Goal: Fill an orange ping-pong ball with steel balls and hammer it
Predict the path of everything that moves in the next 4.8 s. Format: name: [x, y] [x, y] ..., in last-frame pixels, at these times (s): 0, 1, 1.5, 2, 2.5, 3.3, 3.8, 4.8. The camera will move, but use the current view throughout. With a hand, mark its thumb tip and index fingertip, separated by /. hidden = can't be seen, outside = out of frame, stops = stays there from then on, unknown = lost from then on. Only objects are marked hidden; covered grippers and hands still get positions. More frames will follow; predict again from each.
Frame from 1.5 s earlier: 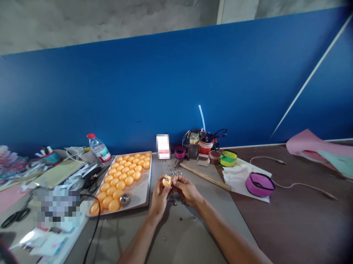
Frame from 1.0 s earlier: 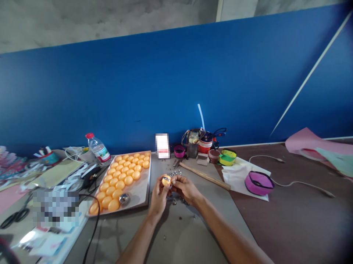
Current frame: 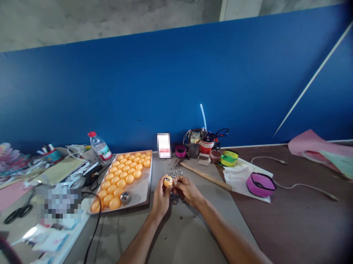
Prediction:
left hand: [171, 185]/[167, 177] [170, 182]/[169, 176] [171, 183]/[169, 177] [166, 180]/[167, 176] [166, 182]/[168, 177] [166, 182]/[169, 178] [168, 182]/[168, 178] [165, 181]/[167, 178]

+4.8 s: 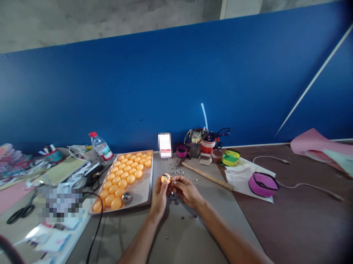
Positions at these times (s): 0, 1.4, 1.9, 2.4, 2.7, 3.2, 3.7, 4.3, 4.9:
right hand: [173, 183]/[173, 181] [176, 181]/[176, 181] [174, 182]/[175, 182] [173, 182]/[175, 183] [174, 182]/[176, 183] [173, 182]/[177, 182] [181, 176]/[182, 177] [194, 175]/[193, 169] [198, 175]/[197, 169]

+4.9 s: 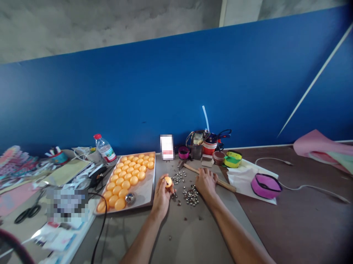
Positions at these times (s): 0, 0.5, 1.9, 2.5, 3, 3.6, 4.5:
orange ping-pong ball with a hole: [168, 182] [167, 181] [163, 181] stops
left hand: [165, 180]/[168, 176] [167, 181]/[167, 174] [157, 178]/[165, 175] stops
right hand: [200, 176]/[199, 171] [199, 176]/[199, 170] [202, 173]/[202, 167] [190, 177]/[187, 175] [181, 184]/[177, 176] [189, 175]/[187, 173] [198, 181]/[198, 181]

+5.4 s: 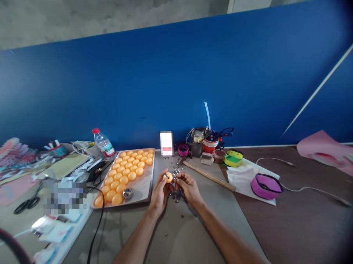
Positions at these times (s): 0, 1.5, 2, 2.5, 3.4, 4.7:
right hand: [176, 179]/[177, 177] [175, 182]/[176, 183] [174, 182]/[177, 183] [175, 180]/[177, 182] [176, 180]/[178, 182] [198, 176]/[198, 169]

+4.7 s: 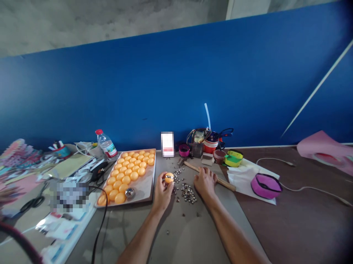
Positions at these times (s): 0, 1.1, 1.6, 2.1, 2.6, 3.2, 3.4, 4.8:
orange ping-pong ball with a hole: [169, 178] [169, 179] [166, 177] [165, 177] [164, 177] [163, 177] [162, 176] [160, 176]
wooden-handled hammer: [207, 175] [207, 175] [197, 172] [194, 176] [196, 174] [197, 174] [194, 175] [193, 175]
left hand: [172, 182]/[167, 174] [173, 182]/[168, 175] [171, 180]/[165, 173] [169, 180]/[164, 174] [169, 179]/[163, 174] [167, 178]/[162, 173] [166, 177]/[161, 171] [160, 175]/[163, 175]
right hand: [198, 176]/[199, 169] [203, 174]/[201, 171] [196, 171]/[193, 171] [195, 173]/[192, 176] [198, 171]/[194, 174] [197, 171]/[194, 174] [196, 171]/[193, 175] [194, 172]/[191, 175]

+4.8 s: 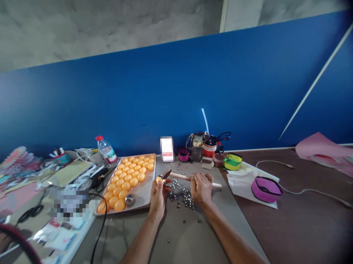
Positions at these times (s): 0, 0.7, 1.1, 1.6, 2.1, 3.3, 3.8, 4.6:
orange ping-pong ball with a hole: [160, 181] [162, 181] [164, 181] [165, 182] [166, 181] [169, 185] [170, 187] [166, 183]
wooden-handled hammer: [192, 180] [194, 178] [205, 174] [207, 179] stops
left hand: [160, 180]/[163, 180] [159, 180]/[166, 181] [163, 181]/[163, 175] [165, 182]/[165, 177] [165, 182]/[166, 177] [169, 186]/[170, 180] [170, 187]/[171, 181] [168, 182]/[169, 179]
right hand: [194, 177]/[191, 180] [195, 176]/[192, 178] [203, 171]/[202, 171] [202, 175]/[202, 175] [187, 183]/[188, 181] [182, 191]/[179, 186] [186, 183]/[182, 183] [182, 196]/[180, 187]

